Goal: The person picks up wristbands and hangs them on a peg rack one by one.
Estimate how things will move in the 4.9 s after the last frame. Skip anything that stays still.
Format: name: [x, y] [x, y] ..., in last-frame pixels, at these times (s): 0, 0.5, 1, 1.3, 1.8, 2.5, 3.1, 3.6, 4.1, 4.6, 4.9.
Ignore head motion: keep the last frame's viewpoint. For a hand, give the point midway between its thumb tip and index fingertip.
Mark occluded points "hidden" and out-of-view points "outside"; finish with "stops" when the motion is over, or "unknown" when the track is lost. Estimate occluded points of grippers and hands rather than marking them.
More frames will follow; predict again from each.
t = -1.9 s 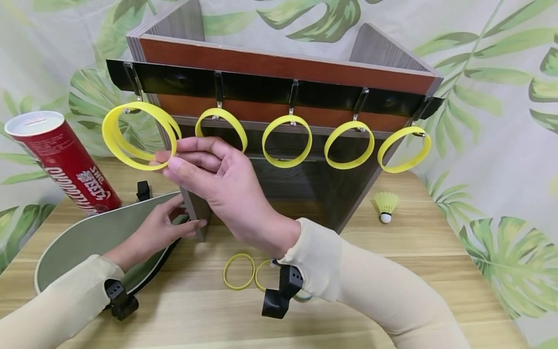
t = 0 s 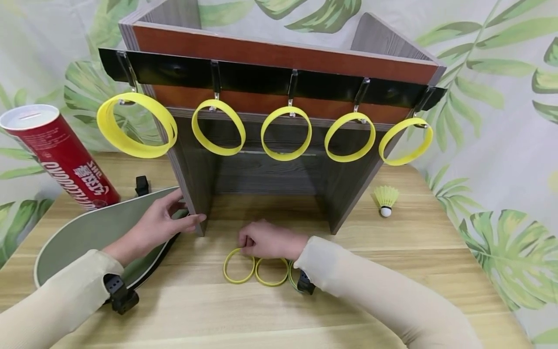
yellow wristband: [239, 266] [239, 264] [238, 266] [233, 262] [224, 221] [205, 205] [204, 170] [218, 126] [221, 129] stops
right hand: [233, 250] [230, 247] [233, 249] [233, 246] [236, 207] [223, 193] [226, 169] [235, 142] [232, 147] [229, 158] [234, 171]

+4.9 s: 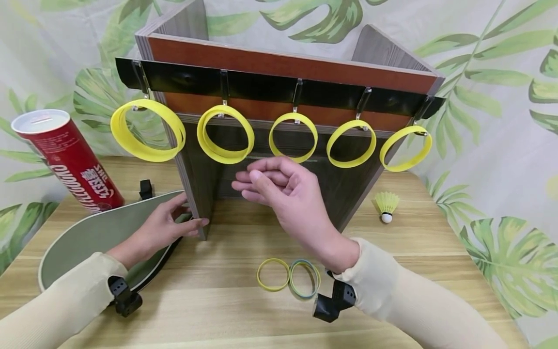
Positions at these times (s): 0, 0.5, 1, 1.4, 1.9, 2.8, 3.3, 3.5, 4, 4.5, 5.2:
yellow wristband: [274, 274] [274, 274] [274, 274] [274, 274] [274, 274] [268, 264] [258, 248] [256, 226] [283, 150] [296, 134] [287, 139]
right hand: [239, 175] [245, 229] [259, 254] [257, 258] [260, 258] [265, 252] [264, 236] [266, 217] [293, 159] [302, 148] [285, 165]

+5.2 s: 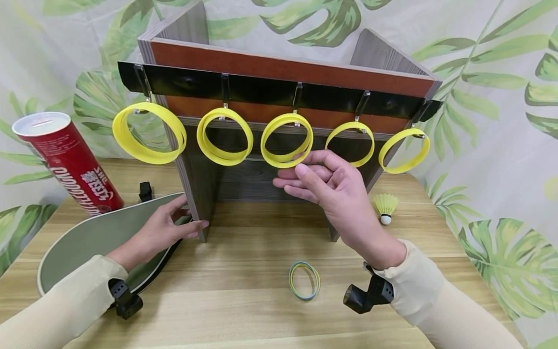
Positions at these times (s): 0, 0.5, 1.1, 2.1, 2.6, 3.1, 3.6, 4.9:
blue wristband: [303, 280] [303, 280] [303, 280] [305, 276] [303, 270] [297, 250] [307, 219] [353, 145]
right hand: [285, 167] [278, 212] [292, 257] [289, 256] [297, 256] [301, 239] [317, 209] [359, 159]

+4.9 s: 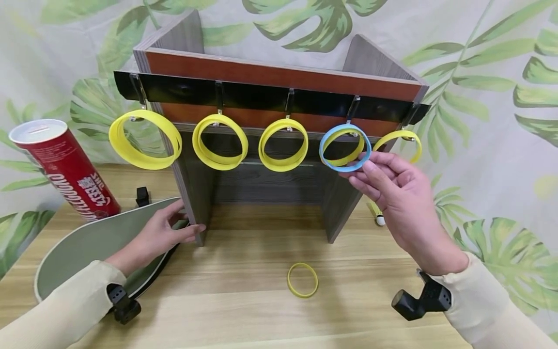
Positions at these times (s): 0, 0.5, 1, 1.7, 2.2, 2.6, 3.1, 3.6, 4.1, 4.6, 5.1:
yellow wristband: [303, 280] [303, 280] [303, 280] [304, 283] [307, 280] [323, 251] [363, 185] [401, 148] [396, 149] stops
right hand: [352, 161] [326, 194] [300, 254] [298, 268] [306, 263] [328, 235] [380, 181] [415, 157] [403, 161] [399, 164] [404, 167]

